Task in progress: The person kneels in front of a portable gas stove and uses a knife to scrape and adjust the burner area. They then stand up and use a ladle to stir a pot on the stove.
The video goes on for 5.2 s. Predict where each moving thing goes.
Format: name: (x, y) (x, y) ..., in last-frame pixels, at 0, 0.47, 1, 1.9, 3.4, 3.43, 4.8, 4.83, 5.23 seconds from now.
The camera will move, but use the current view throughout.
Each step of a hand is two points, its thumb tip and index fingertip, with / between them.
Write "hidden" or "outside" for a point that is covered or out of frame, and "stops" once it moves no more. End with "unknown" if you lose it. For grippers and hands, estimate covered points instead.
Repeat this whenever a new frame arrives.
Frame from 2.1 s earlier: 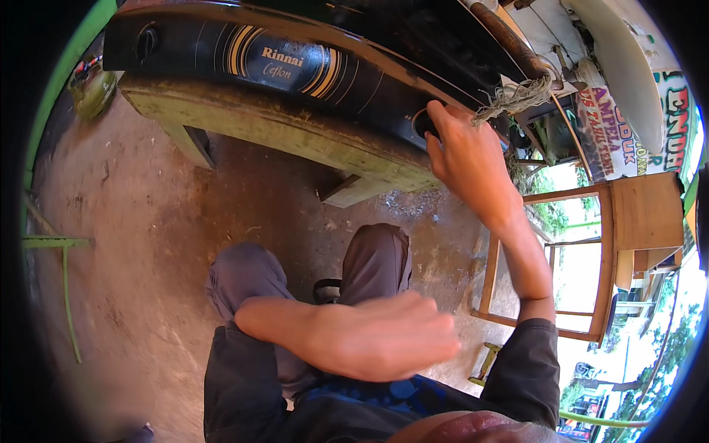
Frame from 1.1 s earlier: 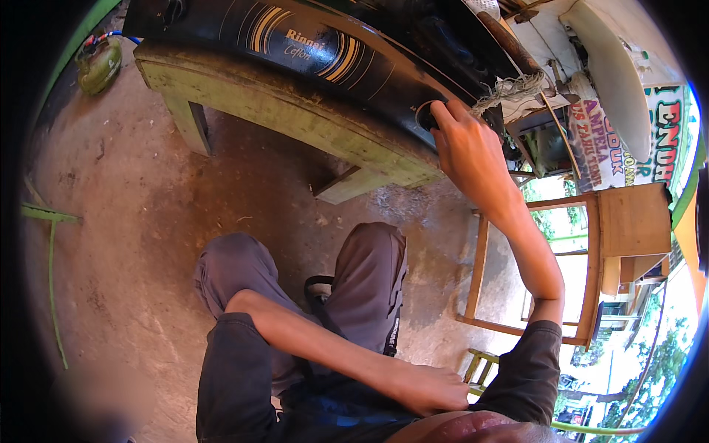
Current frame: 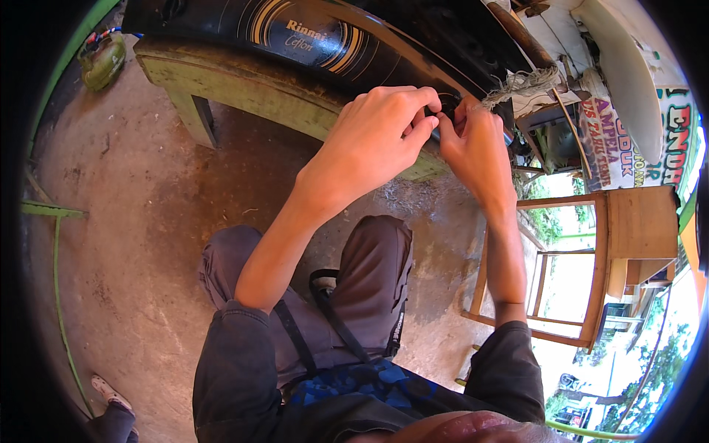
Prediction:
long-handled metal ladle: (557, 97) (557, 97) (557, 97) (557, 97) (557, 97) (557, 97) (552, 99) (554, 98) (576, 90)
left hand: (426, 118)/(430, 107) (424, 112)/(430, 104) (421, 126)/(416, 125) (428, 113)/(429, 103) (406, 106)/(409, 95) (408, 108)/(412, 97) (418, 97)/(425, 88) (418, 97)/(425, 88) (419, 91)/(424, 83)
right hand: (444, 116)/(457, 128) (443, 125)/(444, 111) (452, 130)/(442, 111) (443, 122)/(458, 129) (450, 133)/(446, 109) (451, 133)/(445, 110) (559, 136)/(563, 141) (561, 134)/(564, 138) (590, 147)/(591, 150)

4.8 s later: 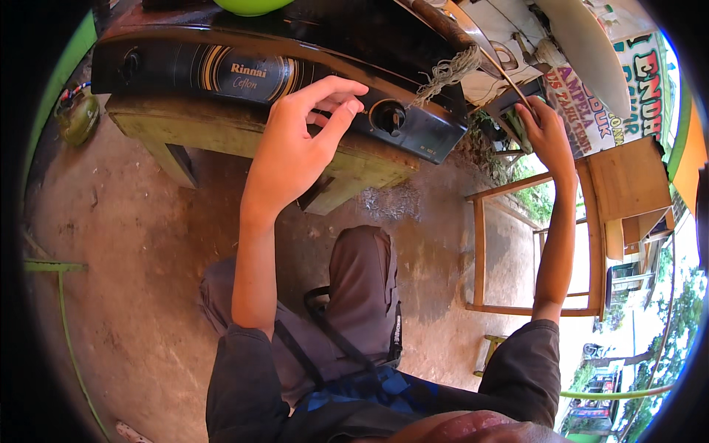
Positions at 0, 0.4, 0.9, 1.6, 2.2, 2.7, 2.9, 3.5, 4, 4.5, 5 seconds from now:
long-handled metal ladle: (502, 71) (524, 57) (540, 73) (553, 80) (560, 88) (561, 88) (593, 82) (583, 158) (481, 166) (442, 139) (437, 129)
left hand: (355, 102)/(362, 91) (355, 96)/(361, 87) (360, 102)/(366, 93) (365, 105)/(373, 93) (367, 106)/(376, 95) (367, 106)/(373, 95) (369, 107)/(376, 96) (360, 99)/(368, 87) (376, 107)/(382, 95) (391, 130)/(396, 111) (402, 131)/(404, 102)
right hand: (519, 105)/(524, 108) (551, 111)/(553, 114) (571, 123)/(571, 122) (574, 129)/(574, 127) (586, 143)/(586, 138) (591, 143)/(592, 137) (602, 142)/(603, 136) (568, 230)/(559, 224) (482, 234)/(476, 226) (450, 198)/(445, 186) (441, 194)/(437, 181)

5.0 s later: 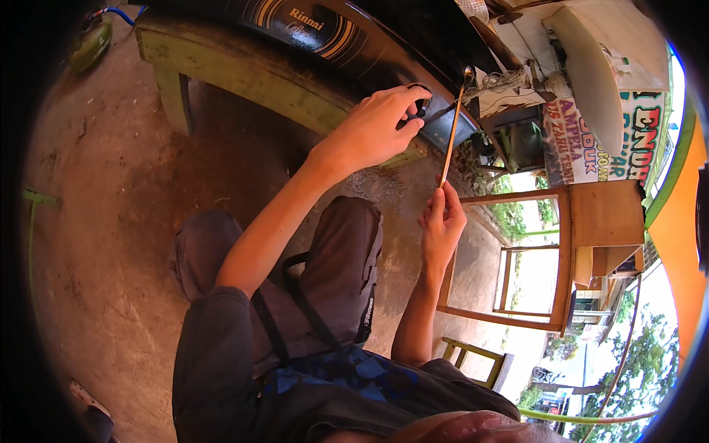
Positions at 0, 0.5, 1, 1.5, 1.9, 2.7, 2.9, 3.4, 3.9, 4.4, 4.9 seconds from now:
long-handled metal ladle: (454, 124) (453, 119) (447, 118) (448, 119) (451, 122) (451, 121) (454, 122) (446, 119) (447, 121) (464, 158) (471, 208)
left hand: (419, 121)/(426, 96) (421, 122)/(427, 98) (420, 119)/(424, 99) (418, 118)/(423, 98) (419, 120)/(426, 99) (420, 120)/(425, 101) (419, 120)/(426, 100) (418, 121)/(427, 100) (416, 123)/(424, 101) (426, 122)/(435, 102) (414, 122)/(423, 113)
right hand: (438, 188)/(435, 176) (441, 183)/(438, 171) (436, 183)/(434, 171) (439, 184)/(437, 172) (443, 188)/(439, 176) (441, 185)/(438, 176) (445, 189)/(442, 180) (432, 184)/(432, 172) (432, 184)/(431, 171) (449, 232)/(445, 219) (434, 270)/(426, 263)

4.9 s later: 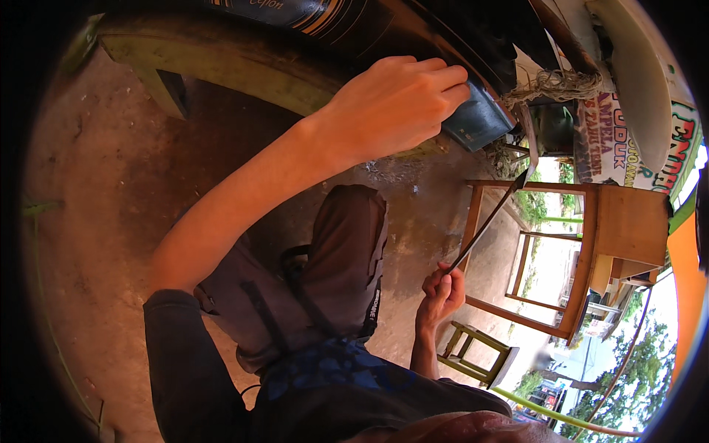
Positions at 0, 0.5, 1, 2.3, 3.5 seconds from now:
black round stove knob: (451, 86) (448, 87) (442, 86) (438, 84) (463, 97)
long-handled metal ladle: (495, 213) (513, 213) (520, 212) (581, 97) (585, 110)
left hand: (435, 109)/(447, 99) (433, 110)/(433, 95) (442, 111)/(440, 92) (441, 107)/(439, 90) (215, 240)/(191, 206)
right hand: (447, 274)/(439, 265) (456, 275)/(447, 266) (462, 274)/(454, 264) (580, 157)/(579, 138) (326, 233)/(304, 210)

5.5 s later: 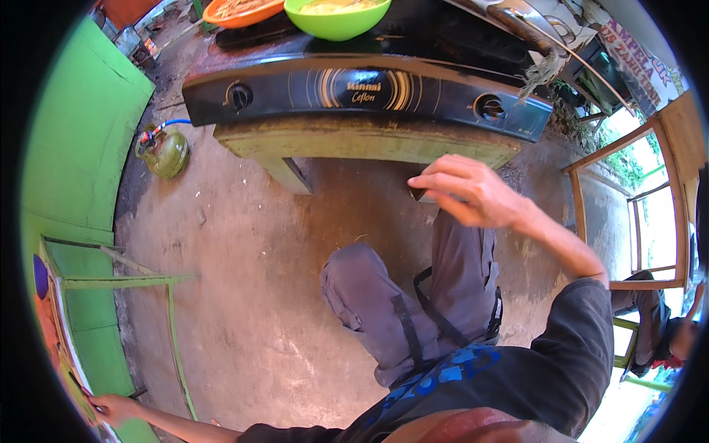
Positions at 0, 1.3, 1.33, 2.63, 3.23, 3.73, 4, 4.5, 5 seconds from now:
black-handled knife: (86, 393) (581, 141) (580, 140) (549, 75) stops
left hand: (91, 401)/(84, 395) (503, 135)/(501, 114) (504, 133)/(502, 114) (501, 125)/(498, 114) (500, 124)/(497, 114) (496, 128)/(497, 117) (501, 123)/(498, 115) stops
right hand: (428, 197)/(410, 184) (590, 164)/(572, 138) (587, 159)/(569, 134) (539, 79)/(535, 64) (536, 77)/(533, 63) (540, 84)/(534, 67) stops

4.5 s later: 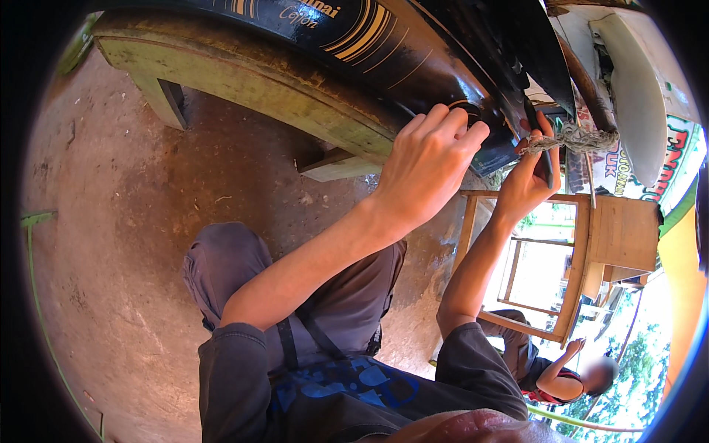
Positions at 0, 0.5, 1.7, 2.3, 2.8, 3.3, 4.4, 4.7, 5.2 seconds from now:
black-handled knife: (535, 121) (535, 120) (538, 119) (542, 156) (543, 159) (543, 162) (544, 160) (545, 149) (548, 149)
left hand: (472, 147)/(475, 137) (471, 147)/(475, 137) (474, 147)/(475, 136) (458, 146)/(466, 137) (447, 140)/(464, 135) (463, 149)/(468, 131) (459, 148)/(472, 139) (454, 145)/(462, 131) (468, 148)/(471, 130)
right hand: (536, 134)/(535, 116) (539, 134)/(539, 115) (539, 134)/(541, 116) (543, 168)/(548, 149) (545, 168)/(546, 150) (548, 177)/(550, 155) (545, 177)/(549, 154) (545, 156)/(547, 140) (552, 154)/(556, 134)

